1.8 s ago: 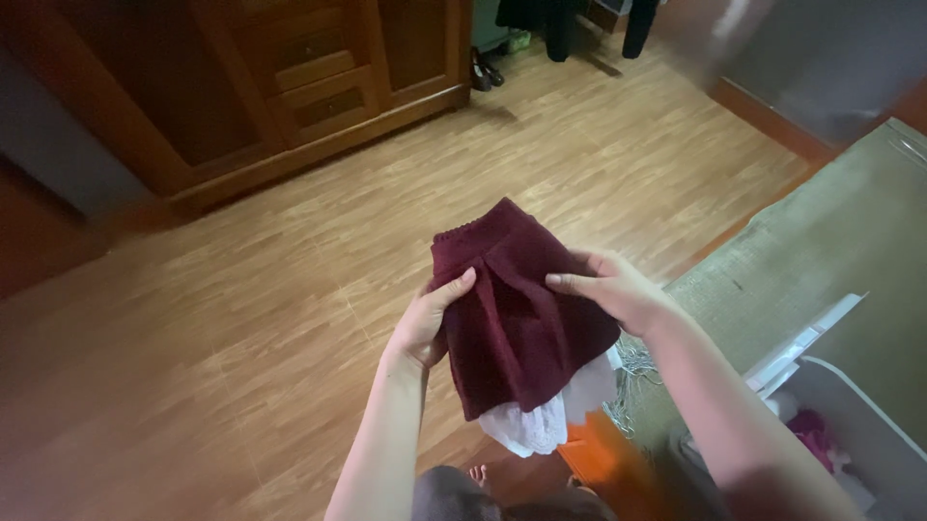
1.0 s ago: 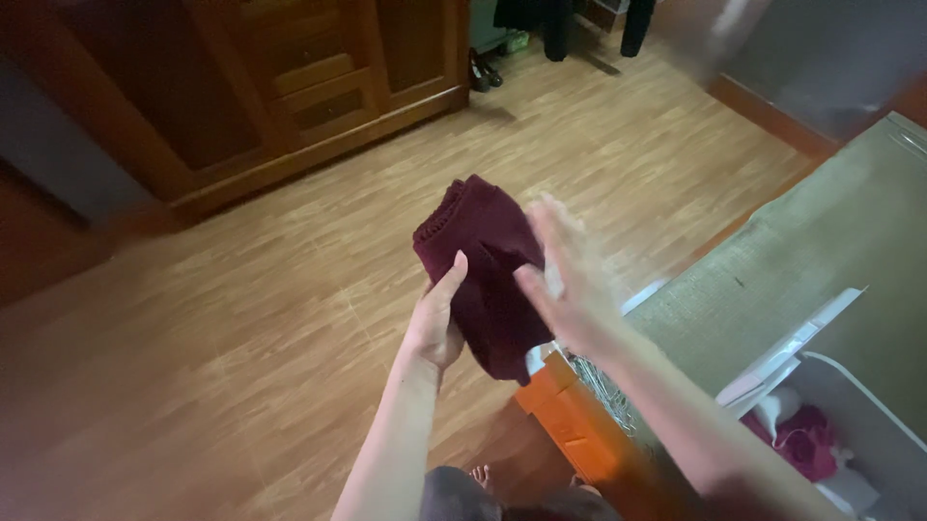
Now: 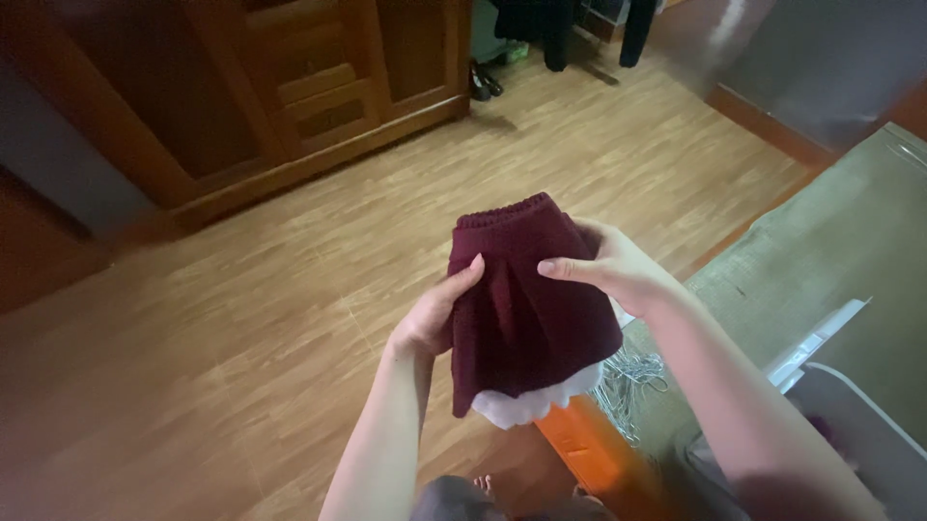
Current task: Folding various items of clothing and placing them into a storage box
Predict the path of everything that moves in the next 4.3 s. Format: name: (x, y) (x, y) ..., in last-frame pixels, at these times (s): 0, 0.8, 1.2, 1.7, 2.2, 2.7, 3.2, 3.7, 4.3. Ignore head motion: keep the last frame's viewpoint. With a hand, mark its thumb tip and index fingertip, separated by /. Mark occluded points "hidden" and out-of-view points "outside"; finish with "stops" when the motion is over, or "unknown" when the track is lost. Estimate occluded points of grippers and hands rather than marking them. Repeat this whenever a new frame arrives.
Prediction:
maroon skirt with white lace hem: (530, 307) (532, 251) (534, 286) (516, 256) (493, 251) (495, 252) (504, 265) (465, 239) (505, 272)
left hand: (475, 259)/(503, 264) (490, 283)/(466, 256) (491, 258)/(470, 224) (417, 269)/(480, 239) (424, 271)/(477, 245) (422, 280)/(475, 265) (412, 275)/(463, 249) (438, 260)/(443, 235) (405, 288)/(447, 254)
right hand: (544, 269)/(536, 230) (561, 236)/(563, 208) (548, 254)/(553, 227) (538, 330)/(503, 293) (486, 336)/(471, 260) (502, 356)/(453, 263) (532, 345)/(456, 304) (565, 289)/(512, 276) (597, 260)/(563, 232)

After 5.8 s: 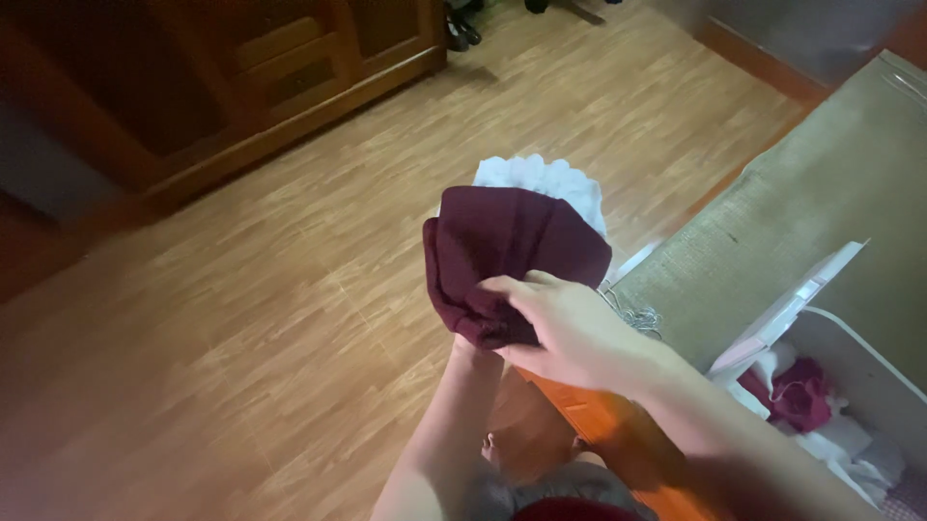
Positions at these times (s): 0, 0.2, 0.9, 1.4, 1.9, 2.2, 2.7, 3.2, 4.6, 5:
maroon skirt with white lace hem: (514, 249) (528, 260) (515, 262) (500, 244) (505, 252) (505, 254) (519, 260) (516, 265) (529, 289) (518, 289)
left hand: (448, 236)/(493, 206) (452, 248)/(486, 218) (452, 250)/(494, 219) (439, 249)/(482, 214) (427, 272)/(462, 233) (426, 284)/(467, 238) (463, 266)/(493, 240) (472, 263)/(489, 243) (504, 266)/(519, 257) (499, 261)/(501, 246)
right hand: (500, 353)/(485, 287) (495, 334)/(492, 282) (507, 258)/(513, 244) (500, 262)/(499, 231) (472, 332)/(476, 240) (484, 313)/(495, 222) (485, 315)/(479, 236) (504, 293)/(493, 222) (549, 254)/(537, 222) (511, 277)/(510, 207)

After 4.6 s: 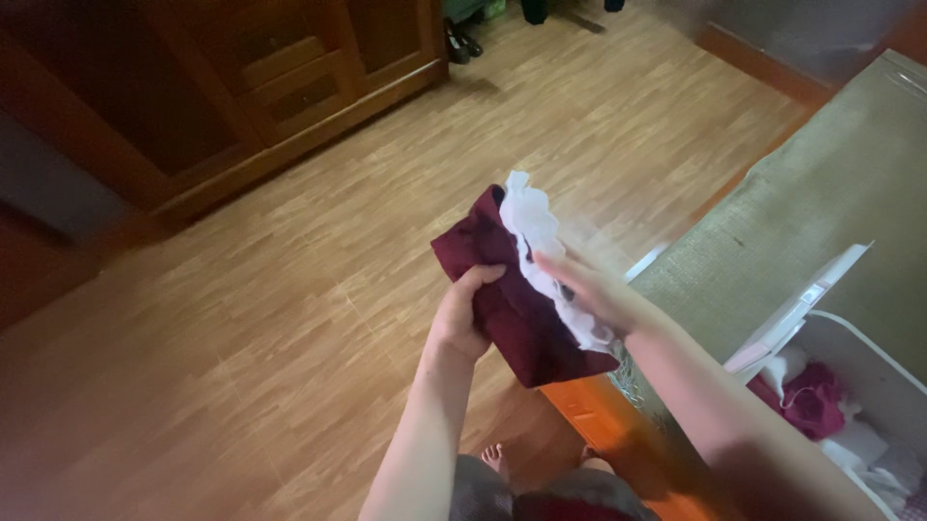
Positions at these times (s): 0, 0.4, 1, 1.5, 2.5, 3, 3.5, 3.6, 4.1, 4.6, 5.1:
maroon skirt with white lace hem: (521, 289) (511, 290) (512, 285) (504, 278) (517, 267) (529, 278) (535, 291) (540, 303) (520, 279) (519, 278) (509, 260)
left hand: (496, 268)/(511, 259) (491, 264)/(493, 250) (491, 270)/(512, 259) (484, 264)/(508, 254) (518, 285)/(511, 244) (524, 280)/(509, 240) (507, 264)/(497, 231) (497, 253)/(499, 223) (447, 231)/(446, 217) (439, 249)/(460, 237) (445, 233)/(451, 221)
right hand: (537, 254)/(526, 224) (502, 278)/(497, 211) (498, 303)/(508, 208) (500, 303)/(512, 221) (533, 292)/(534, 233) (544, 297)/(539, 228) (558, 299)/(540, 282) (563, 300)/(540, 285) (660, 264)/(564, 246) (580, 284)/(566, 264) (630, 294)/(670, 267)

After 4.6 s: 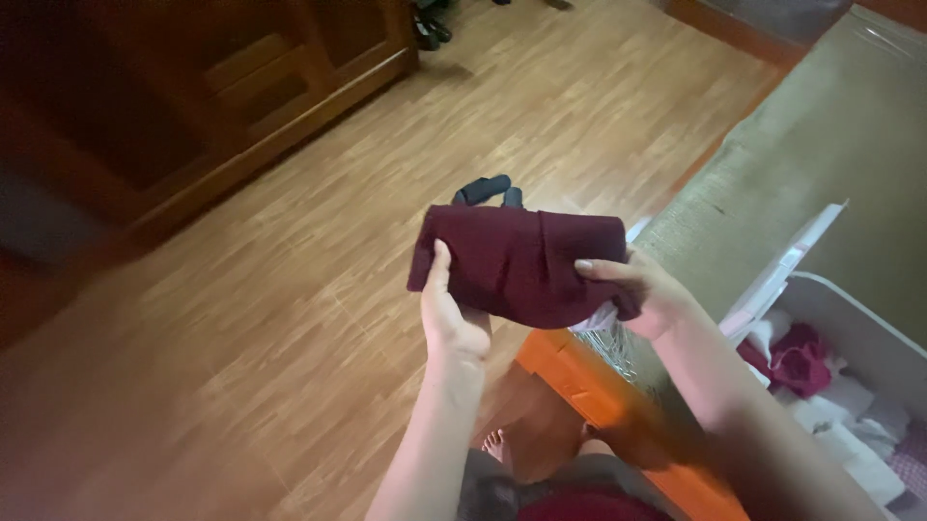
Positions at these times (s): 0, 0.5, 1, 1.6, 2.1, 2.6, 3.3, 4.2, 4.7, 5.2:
maroon skirt with white lace hem: (521, 266) (508, 248) (613, 268) (734, 316) (737, 343) (697, 363) (673, 394) (685, 367) (672, 366) (666, 376)
left hand: (434, 246)/(454, 231) (439, 229)/(442, 215) (546, 241)/(547, 228) (684, 264)/(702, 268) (701, 291)/(713, 302) (663, 316)/(669, 327) (636, 361)/(642, 358) (656, 351)/(665, 328) (652, 350)/(674, 341) (651, 356)/(665, 353)
right hand: (585, 265)/(568, 245) (638, 269)/(675, 236) (691, 268)/(665, 267) (807, 347)/(780, 330) (800, 375)/(779, 363) (745, 398)/(740, 383) (713, 429)/(713, 418) (709, 386)/(727, 364) (685, 379)/(695, 353) (677, 389)/(687, 366)

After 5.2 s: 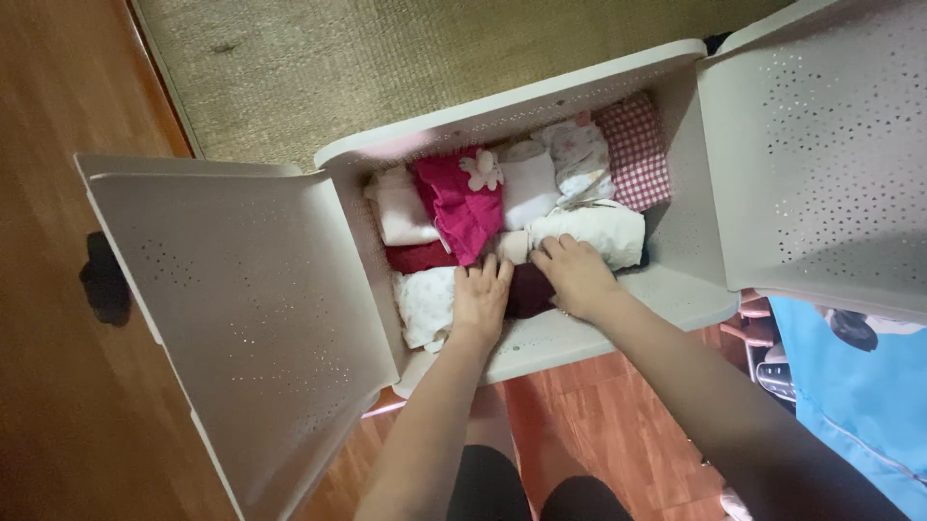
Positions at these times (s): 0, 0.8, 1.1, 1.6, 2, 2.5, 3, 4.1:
left hand: (498, 286)/(504, 262) (503, 305)/(497, 302) (514, 306)/(505, 283) (612, 349)/(608, 317) outside outside outside unknown
right hand: (555, 303)/(538, 261) (555, 307)/(556, 286) (561, 304)/(559, 277) (676, 381)/(681, 338) outside outside outside unknown

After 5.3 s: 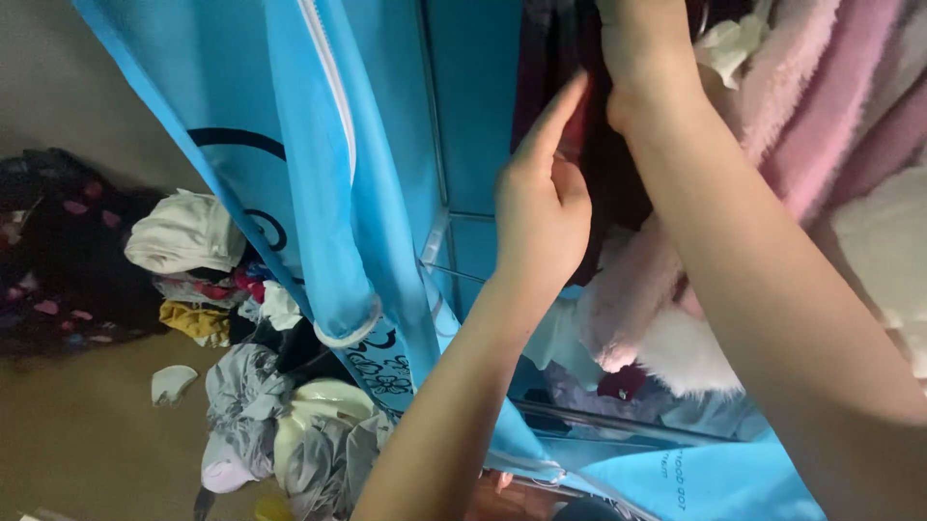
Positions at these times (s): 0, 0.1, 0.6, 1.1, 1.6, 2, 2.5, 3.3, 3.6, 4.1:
red plaid garment on a wire hanger: (558, 80) (564, 89) (576, 99) (567, 107) (537, 193) (521, 289) (540, 385) (702, 509) outside outside
left hand: (560, 163)/(573, 83) (569, 141)/(580, 80) (588, 63)/(560, 2) (564, 65)/(536, 2) (516, 234)/(488, 171) (462, 398)/(434, 319) outside/(459, 449) outside outside outside
right hand: outside outside outside outside (514, 134)/(522, 129) (471, 279)/(484, 276) (489, 422)/(502, 404) outside outside outside

